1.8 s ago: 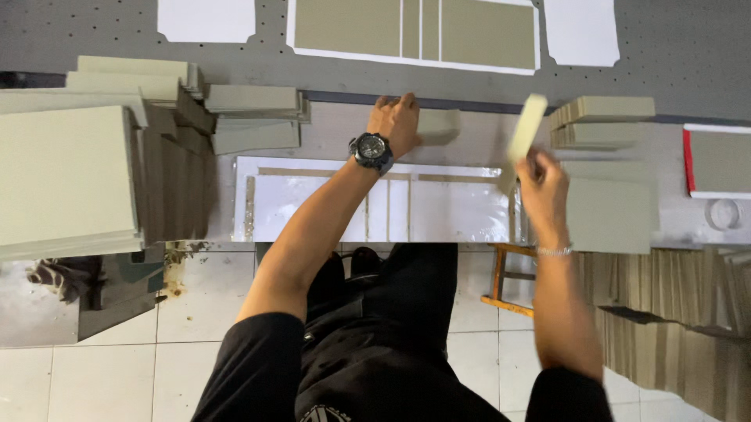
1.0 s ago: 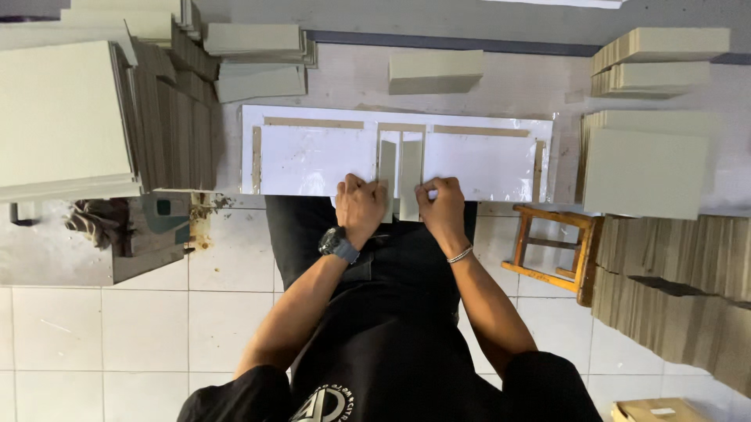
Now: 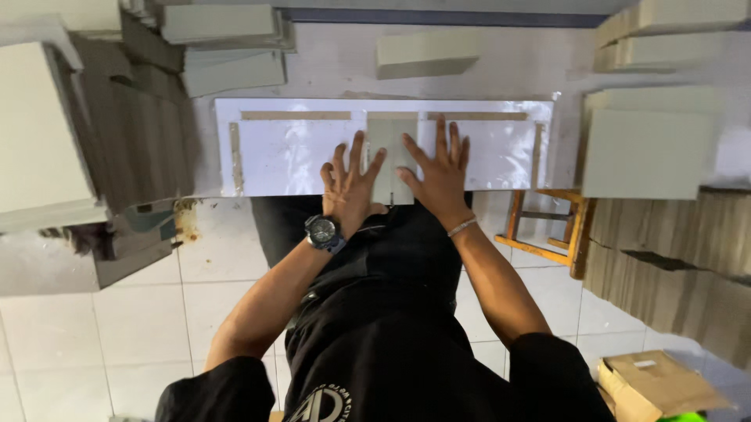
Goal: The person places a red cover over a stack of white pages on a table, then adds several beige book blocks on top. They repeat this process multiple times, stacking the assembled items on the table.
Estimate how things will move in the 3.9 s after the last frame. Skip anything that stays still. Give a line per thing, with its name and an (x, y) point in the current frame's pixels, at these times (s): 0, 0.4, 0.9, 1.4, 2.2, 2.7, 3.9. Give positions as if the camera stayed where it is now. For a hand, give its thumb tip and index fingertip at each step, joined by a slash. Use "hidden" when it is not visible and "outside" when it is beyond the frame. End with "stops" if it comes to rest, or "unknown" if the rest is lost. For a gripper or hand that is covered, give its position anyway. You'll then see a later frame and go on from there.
beige cardboard panel: hidden hidden (672, 142) (635, 189) (485, 186) (324, 162) (304, 166)
beige cardboard panel: hidden hidden hidden outside (592, 226) (500, 195) (438, 161)
beige cardboard panel: hidden hidden hidden (718, 199) (651, 150) stops
left hand: (384, 211)/(382, 150) (409, 188)/(401, 138) (520, 180)/(526, 157) (595, 153)/(584, 120) (440, 158)/(443, 158) (274, 189)/(273, 187) (267, 204)/(263, 209)
right hand: (396, 169)/(403, 135) (592, 186)/(635, 153) (629, 195)/(627, 177) (667, 204)/(693, 207) (635, 190)/(637, 153) (519, 204)/(530, 184) (485, 173)/(492, 172)

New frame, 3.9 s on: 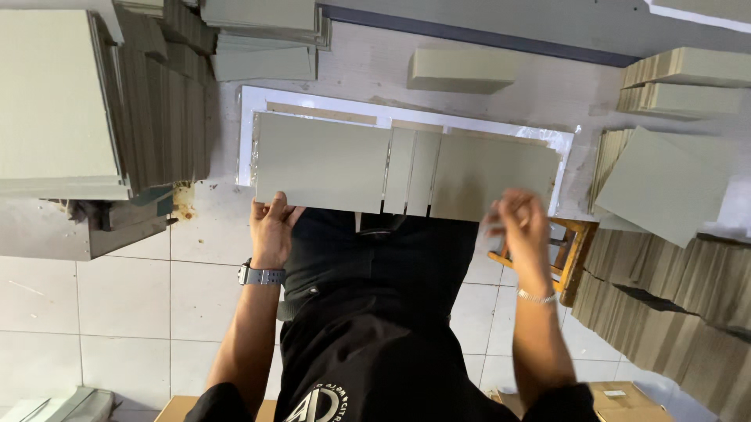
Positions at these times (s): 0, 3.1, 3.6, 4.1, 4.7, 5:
red cover sheet with white back: (704, 12) (627, 286) (602, 228) (436, 202) (362, 182) (364, 179)
left hand: (279, 195)/(275, 199) (466, 264)/(460, 180) (466, 220)/(465, 185) (271, 154)/(270, 133) (252, 143)/(259, 112) (253, 145)/(260, 112)

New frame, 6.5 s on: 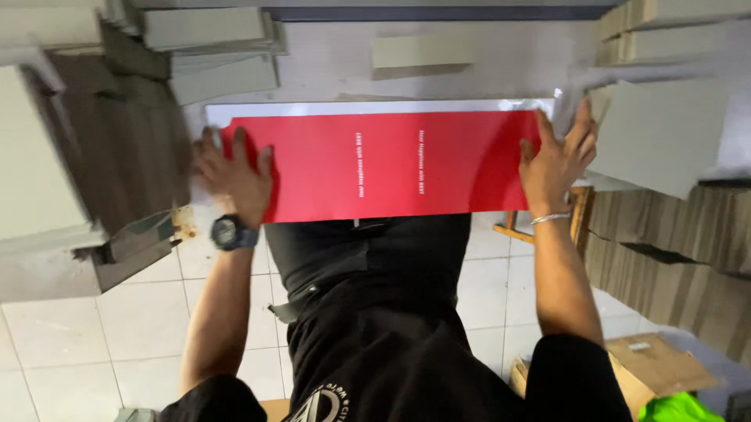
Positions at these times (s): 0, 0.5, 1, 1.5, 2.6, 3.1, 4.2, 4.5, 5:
narrow beige spine strip: hidden hidden hidden hidden (470, 83) outside hidden hidden hidden
narrow beige spine strip: hidden hidden hidden hidden (428, 80) outside hidden hidden hidden
beige cardboard panel: hidden hidden hidden hidden (292, 91) outside hidden hidden hidden
beige cardboard panel: hidden hidden hidden hidden (608, 92) outside outside hidden hidden
red cover sheet with white back: (388, 165) (390, 162) (388, 162) (390, 160) (450, 0) outside outside hidden hidden
narrow beige spine strip: hidden hidden hidden hidden hidden hidden (484, 163) (427, 178) (404, 186)
narrow beige spine strip: hidden hidden hidden hidden hidden (419, 50) (433, 44) (403, 86) (379, 184)
left hand: (270, 145)/(241, 130) (270, 146)/(237, 127) (268, 147)/(236, 126) (266, 144)/(239, 120) (163, 52)/outside outside (411, 68)/(409, 34) (398, 124)/(376, 109) (380, 193)/(359, 200)
right hand: (524, 141)/(537, 116) (312, 157)/(325, 119) (405, 145)/(432, 113) (340, 156)/(368, 113) (722, 58)/outside outside (505, 190)/(500, 176) (426, 202)/(433, 184) (396, 223)/(401, 199)

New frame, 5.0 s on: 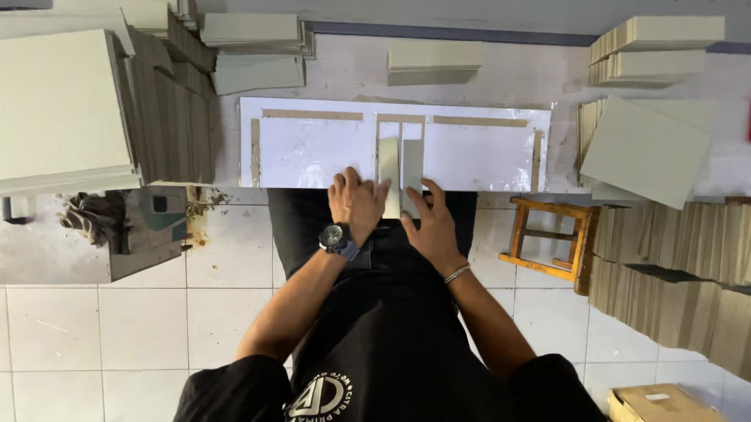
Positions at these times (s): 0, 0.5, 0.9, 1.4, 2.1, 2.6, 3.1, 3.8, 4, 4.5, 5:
beige cardboard panel: (644, 151) (644, 151) (644, 151) (644, 151) (670, 142) (670, 284) (636, 250) (482, 161) stops
narrow beige spine strip: (412, 177) (410, 175) (412, 162) (415, 158) (411, 151) stops
narrow beige spine strip: (388, 176) (388, 172) (389, 161) (395, 157) (389, 154) stops
beige cardboard panel: hidden hidden hidden hidden hidden (655, 138) (724, 95) (299, 158) (314, 158) (322, 161) (319, 155)
left hand: (389, 184)/(370, 191) (394, 218)/(387, 161) (390, 211)/(391, 151) (391, 212)/(394, 146) (539, 163)/(551, 131) (615, 180)/(631, 140) (641, 73)/(657, 70) (322, 204)/(312, 192) (338, 203)/(329, 195) (346, 201)/(336, 197) (356, 215)/(339, 213)
right hand: (402, 214)/(408, 190) (409, 178)/(415, 149) (410, 158)/(413, 131) (419, 158)/(428, 126) (669, 194)/(678, 168) (617, 305)/(630, 305) (596, 279)/(596, 288) (466, 191)/(474, 191) (467, 186)/(475, 189) (460, 201)/(460, 206) (385, 158)/(385, 129)

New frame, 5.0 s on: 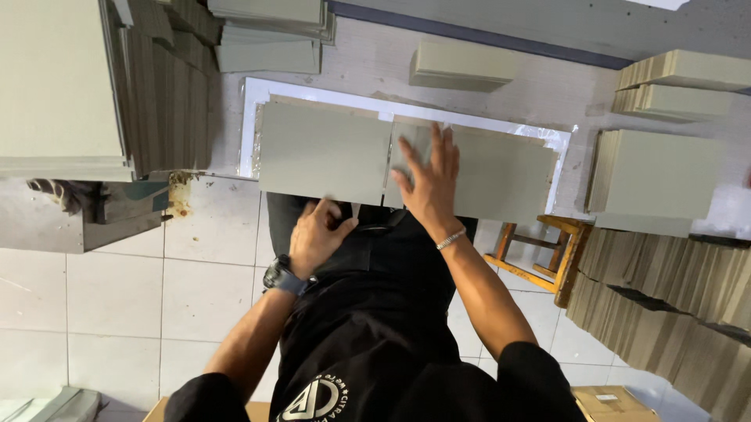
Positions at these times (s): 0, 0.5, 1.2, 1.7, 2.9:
red cover sheet with white back: (659, 4) (659, 4) (659, 4) (659, 4) outside
left hand: (357, 222)/(339, 216) (321, 201)/(340, 157) (362, 160)/(345, 129) (371, 126)/(361, 98) (354, 128)/(353, 90)
right hand: (395, 167)/(400, 138) (392, 157)/(402, 126) (399, 156)/(414, 119) (543, 13)/outside outside

